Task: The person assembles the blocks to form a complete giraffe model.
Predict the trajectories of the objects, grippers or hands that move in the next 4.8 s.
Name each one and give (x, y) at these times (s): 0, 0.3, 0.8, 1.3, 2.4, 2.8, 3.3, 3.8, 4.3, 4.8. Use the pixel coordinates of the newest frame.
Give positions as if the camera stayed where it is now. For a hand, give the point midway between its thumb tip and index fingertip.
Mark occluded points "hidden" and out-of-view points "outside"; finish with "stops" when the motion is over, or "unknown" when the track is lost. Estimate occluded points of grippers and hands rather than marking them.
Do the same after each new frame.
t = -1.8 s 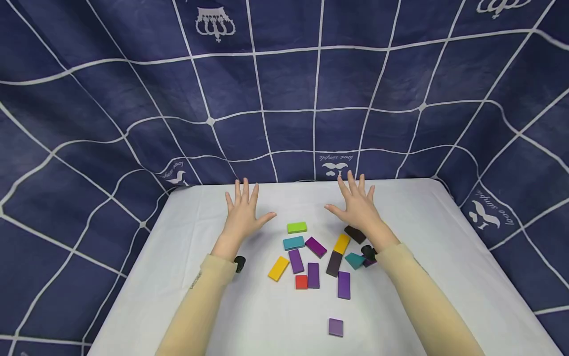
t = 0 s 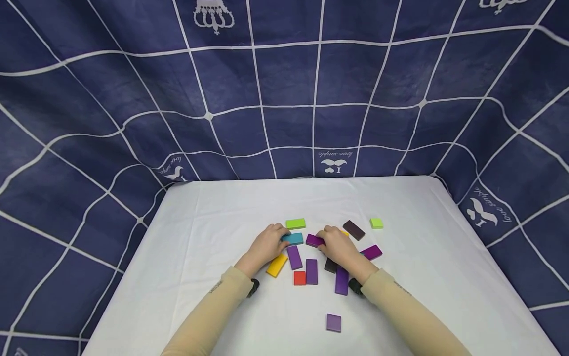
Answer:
left hand: (287, 241) (288, 244) (289, 246) (289, 246) (290, 270) (290, 265) (294, 256) stops

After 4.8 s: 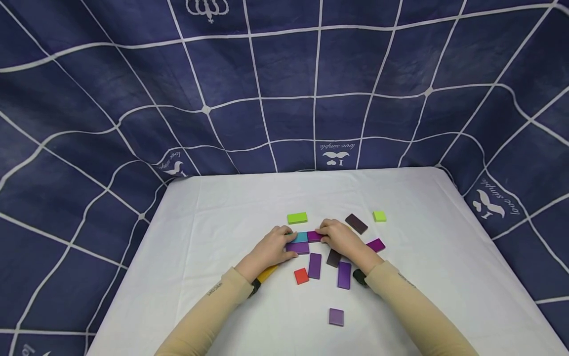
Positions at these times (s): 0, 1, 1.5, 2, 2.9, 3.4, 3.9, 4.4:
purple rectangular block: (315, 266) (315, 266) (315, 269) (326, 273) (320, 254) stops
right hand: (316, 237) (318, 245) (312, 270) (323, 281) (316, 259) (316, 254) stops

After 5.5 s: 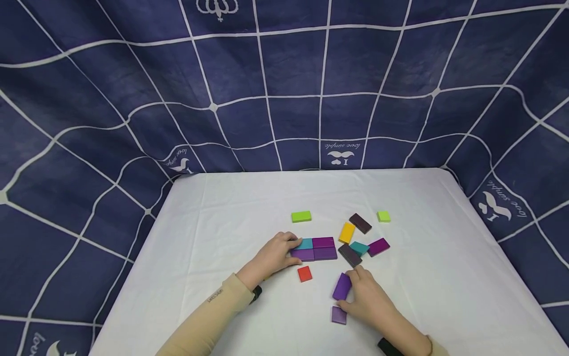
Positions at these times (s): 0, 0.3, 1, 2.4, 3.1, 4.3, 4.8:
violet rectangular block: (342, 287) (335, 276) (335, 272) stops
yellow rectangular block: hidden hidden hidden (270, 270) (281, 272) (297, 274) (298, 273)
left hand: (300, 253) (300, 253) (300, 253) (287, 247) (279, 279) (295, 284) (296, 282)
right hand: (342, 294) (334, 282) (334, 278) (327, 262) stops

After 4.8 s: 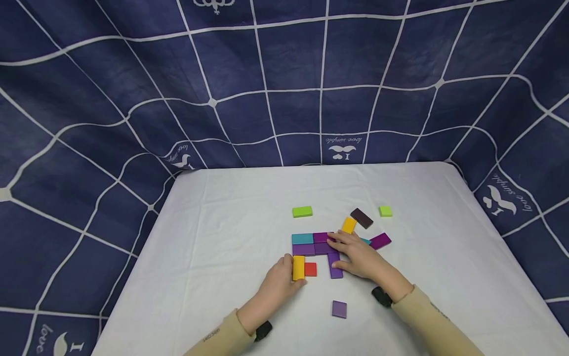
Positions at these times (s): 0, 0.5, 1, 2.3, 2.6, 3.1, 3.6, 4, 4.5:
red square block: (310, 269) (311, 270) (313, 267) (298, 286) stops
left hand: (296, 277) (311, 273) (315, 273) (297, 295) (301, 287) stops

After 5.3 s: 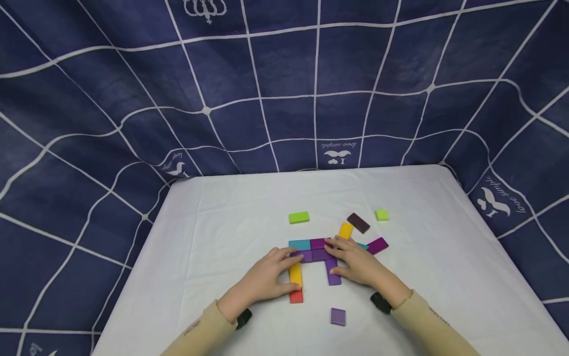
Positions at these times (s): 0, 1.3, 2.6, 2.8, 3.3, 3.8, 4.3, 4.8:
light purple square block: (338, 316) (338, 316) (338, 316) (338, 315) (337, 297) stops
right hand: (326, 263) (326, 263) (331, 321) (333, 326) (335, 305) (338, 302) (330, 292) (328, 278)

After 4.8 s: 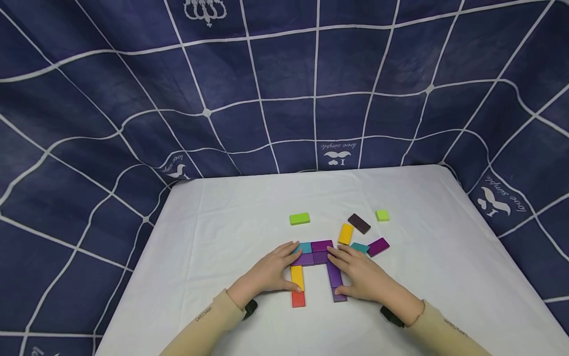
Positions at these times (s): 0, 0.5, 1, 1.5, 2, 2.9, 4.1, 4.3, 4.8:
dark brown rectangular block: (348, 256) (347, 256) (350, 258) (350, 240) (348, 239) (340, 239) stops
yellow rectangular block: (346, 233) (346, 233) (345, 232) (356, 217) (356, 217) (356, 217) (359, 223) (359, 223) (348, 208)
right hand: (329, 279) (337, 260) (345, 263) (344, 245) (344, 242) (340, 242) (359, 224) (358, 224) (348, 210)

